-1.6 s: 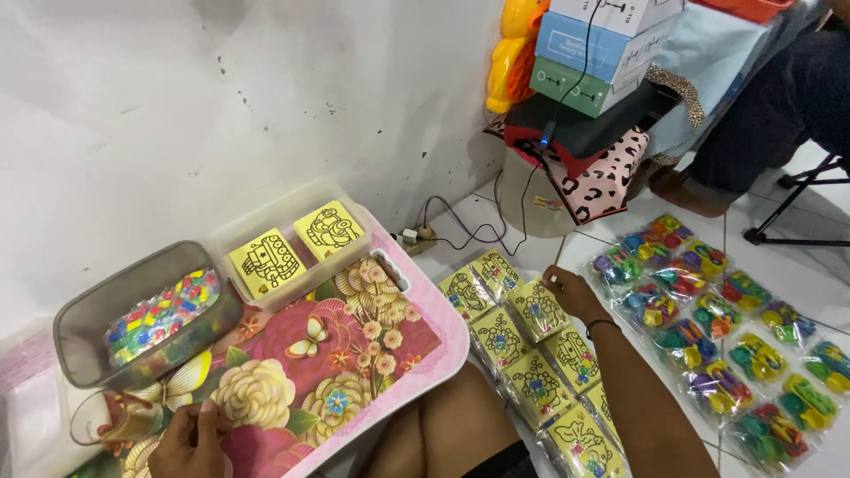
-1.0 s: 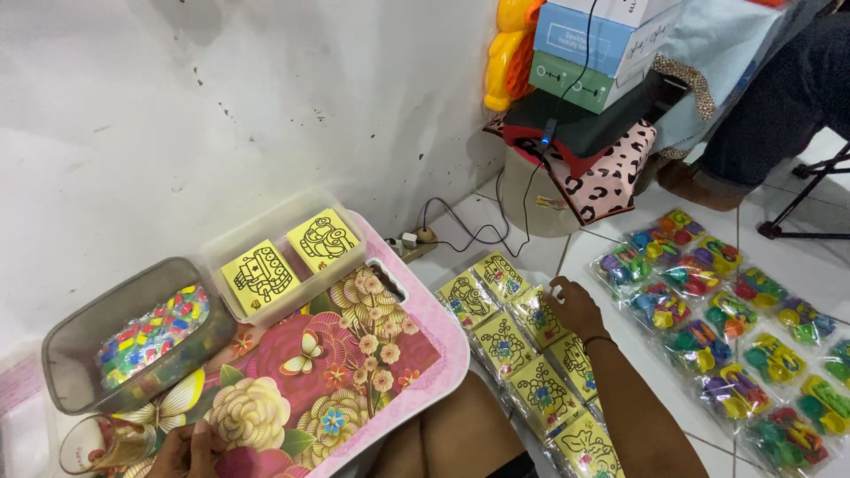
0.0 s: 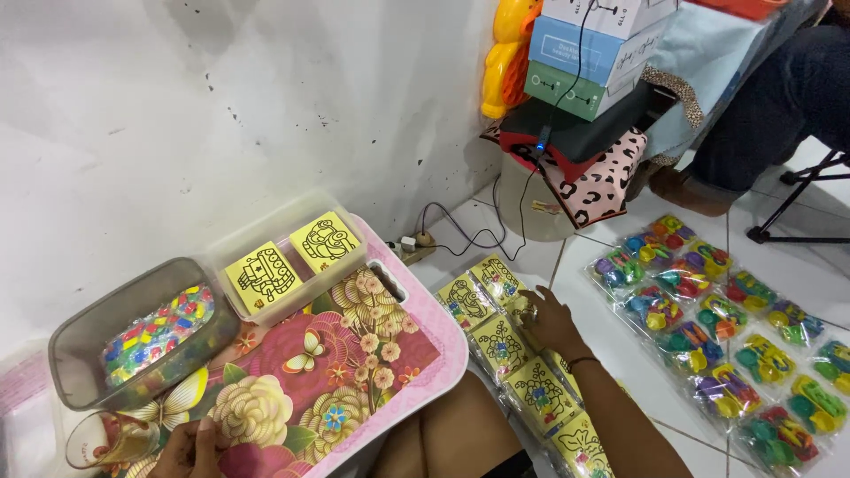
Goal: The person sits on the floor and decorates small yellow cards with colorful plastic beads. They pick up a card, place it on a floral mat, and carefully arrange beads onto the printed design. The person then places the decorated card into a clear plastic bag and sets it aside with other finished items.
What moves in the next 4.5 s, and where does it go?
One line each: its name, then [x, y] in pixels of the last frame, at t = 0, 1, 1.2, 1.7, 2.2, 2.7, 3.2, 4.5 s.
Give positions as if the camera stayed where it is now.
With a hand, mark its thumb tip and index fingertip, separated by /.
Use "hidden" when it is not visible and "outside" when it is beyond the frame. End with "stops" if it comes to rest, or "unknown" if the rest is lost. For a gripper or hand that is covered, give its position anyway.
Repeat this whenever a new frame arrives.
left hand: [204, 421]/[217, 432] [215, 417]/[225, 423] [214, 418]/[223, 420] [212, 418]/[222, 424] [210, 420]/[219, 426] [213, 418]/[222, 422] [215, 418]/[223, 422] [141, 444]/[167, 448]
right hand: [521, 321]/[522, 294] [478, 372]/[482, 331] [488, 359]/[490, 325] [483, 340]/[494, 315] [512, 331]/[539, 290] [510, 333]/[539, 292] [516, 307]/[539, 270] [241, 364]/[264, 359]

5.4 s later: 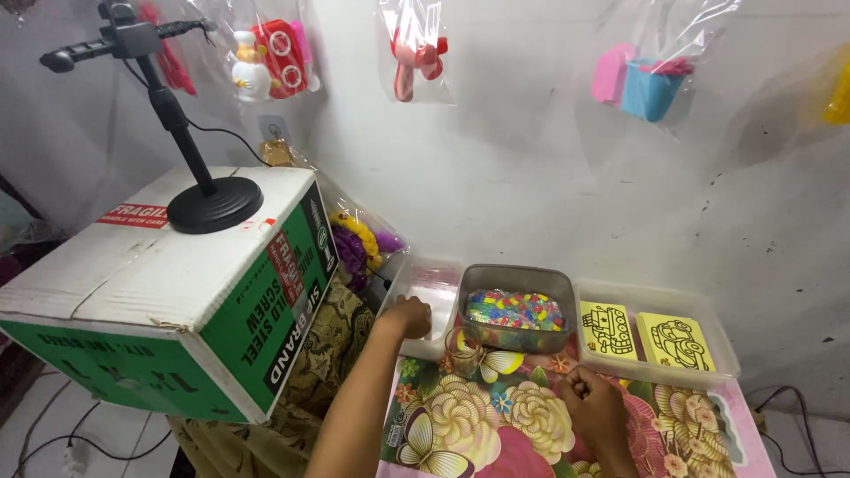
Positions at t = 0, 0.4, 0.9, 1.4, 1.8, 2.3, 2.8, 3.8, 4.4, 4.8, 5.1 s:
clear plastic bag: hidden [427, 297] [516, 287] [569, 392] [562, 397] [555, 396] [551, 394] [553, 396] stops
left hand: [420, 322]/[423, 319] [420, 311]/[421, 303] [497, 289]/[499, 287] [548, 402]/[547, 396] [548, 400]/[552, 389] [536, 376]/[530, 351] [532, 372]/[527, 352] [533, 375]/[528, 373] stops
right hand: [560, 380]/[569, 388] [563, 381]/[570, 390] [576, 377]/[578, 389] [628, 372]/[581, 374] [575, 377]/[570, 363] [590, 376]/[587, 357] [576, 383]/[579, 353] [596, 367]/[595, 371] [598, 368]/[575, 372] [591, 376]/[574, 381] [613, 369]/[590, 371]

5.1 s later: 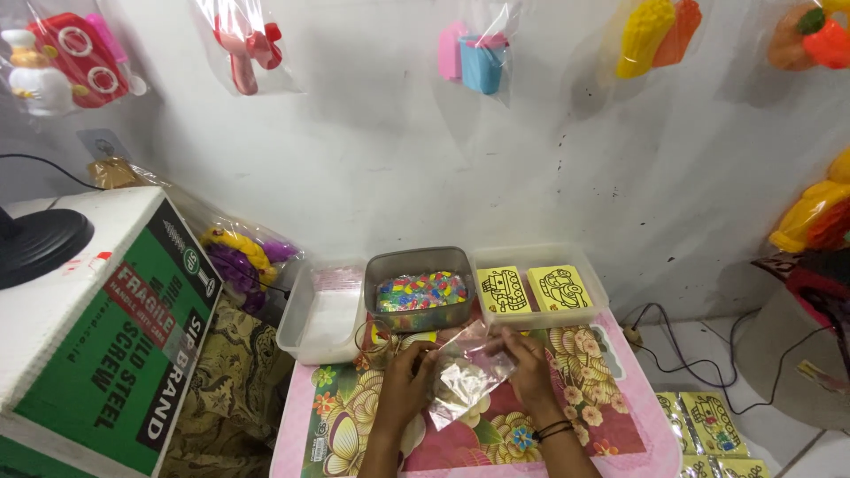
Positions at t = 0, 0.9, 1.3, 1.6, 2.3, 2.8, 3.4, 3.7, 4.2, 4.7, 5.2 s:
right hand: [510, 331]/[491, 338] [499, 351]/[477, 349] [512, 342]/[481, 331] [513, 339]/[481, 332] [514, 336]/[489, 345] [514, 330]/[483, 328] [487, 351]/[479, 341] [519, 327]/[497, 327] [535, 327]/[520, 333] [566, 278]/[561, 282] [551, 295]/[560, 283]

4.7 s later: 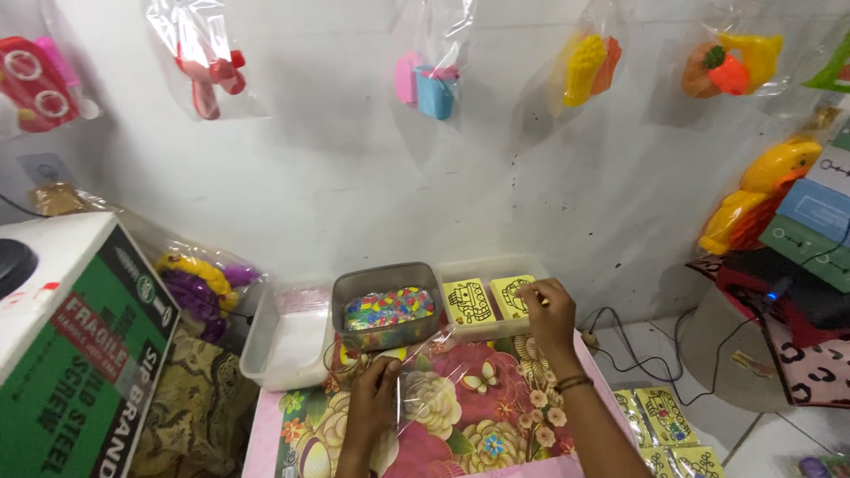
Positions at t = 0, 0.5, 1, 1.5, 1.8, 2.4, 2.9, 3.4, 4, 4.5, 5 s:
yellow card with car drawing: [515, 295] [514, 292] [516, 292] [513, 288] [499, 274] [500, 338] [505, 349] [497, 357] [493, 361] [492, 363] [485, 368]
right hand: [524, 288]/[520, 292] [512, 305]/[520, 293] [503, 307]/[509, 296] [512, 305]/[514, 293] [518, 269]/[512, 265] [514, 345]/[521, 322] [521, 340]/[532, 315] [514, 344]/[518, 320] [510, 345]/[511, 324] [507, 347]/[507, 324] [487, 358]/[495, 327]

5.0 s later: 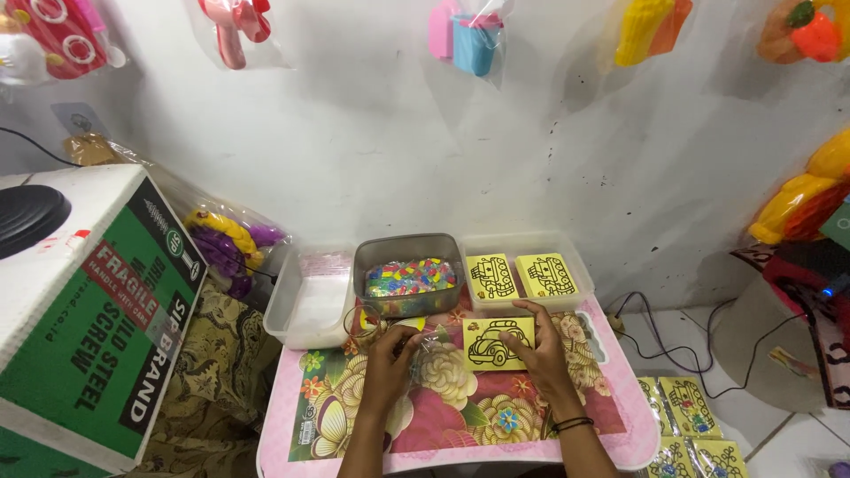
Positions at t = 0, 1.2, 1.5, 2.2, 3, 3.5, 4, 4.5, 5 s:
yellow card with car drawing: [498, 344] [489, 347] [487, 346] [473, 347] [458, 349] [451, 351] stops
left hand: [421, 336]/[422, 337] [421, 333]/[417, 327] [419, 334]/[421, 336] [426, 342]/[426, 347] [437, 357]/[427, 348] stops
right hand: [501, 333]/[511, 304] [503, 345]/[511, 301] [510, 347]/[512, 301] [495, 346]/[508, 302] [496, 348]/[506, 304] [496, 347]/[501, 307] [497, 347]/[500, 309] [496, 347]/[497, 311] [495, 351]/[488, 320]

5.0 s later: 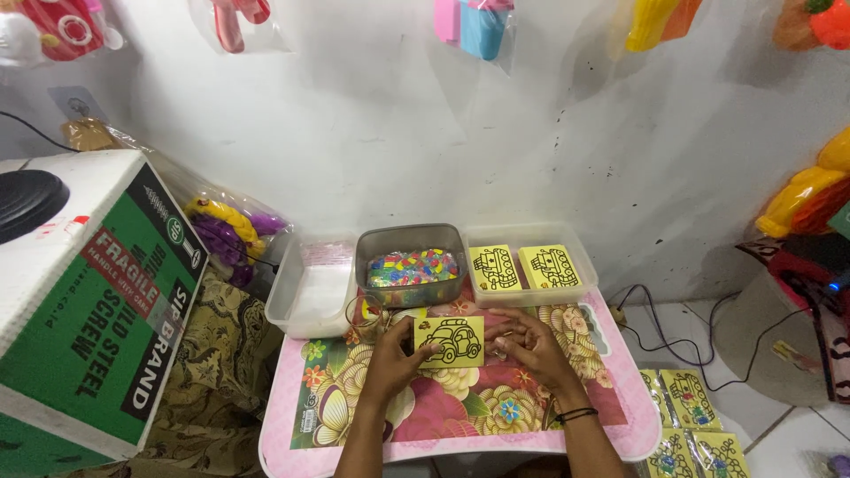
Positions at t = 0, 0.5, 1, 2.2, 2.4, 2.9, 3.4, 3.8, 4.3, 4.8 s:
left hand: [439, 345]/[430, 330] [438, 340]/[430, 328] [425, 331]/[424, 322] [432, 339]/[433, 326] [433, 338]/[433, 326] [429, 334]/[430, 324] [431, 334]/[430, 322] [433, 337]/[432, 325] [426, 332]/[425, 316] [419, 335]/[419, 320]
right hand: [498, 342]/[491, 311] [495, 346]/[485, 335] [506, 330]/[499, 320] [492, 345]/[483, 333] [488, 348]/[483, 316] [489, 349]/[484, 330] [488, 350]/[483, 331] [488, 347]/[483, 319] [514, 322]/[495, 317] [525, 315]/[517, 316]

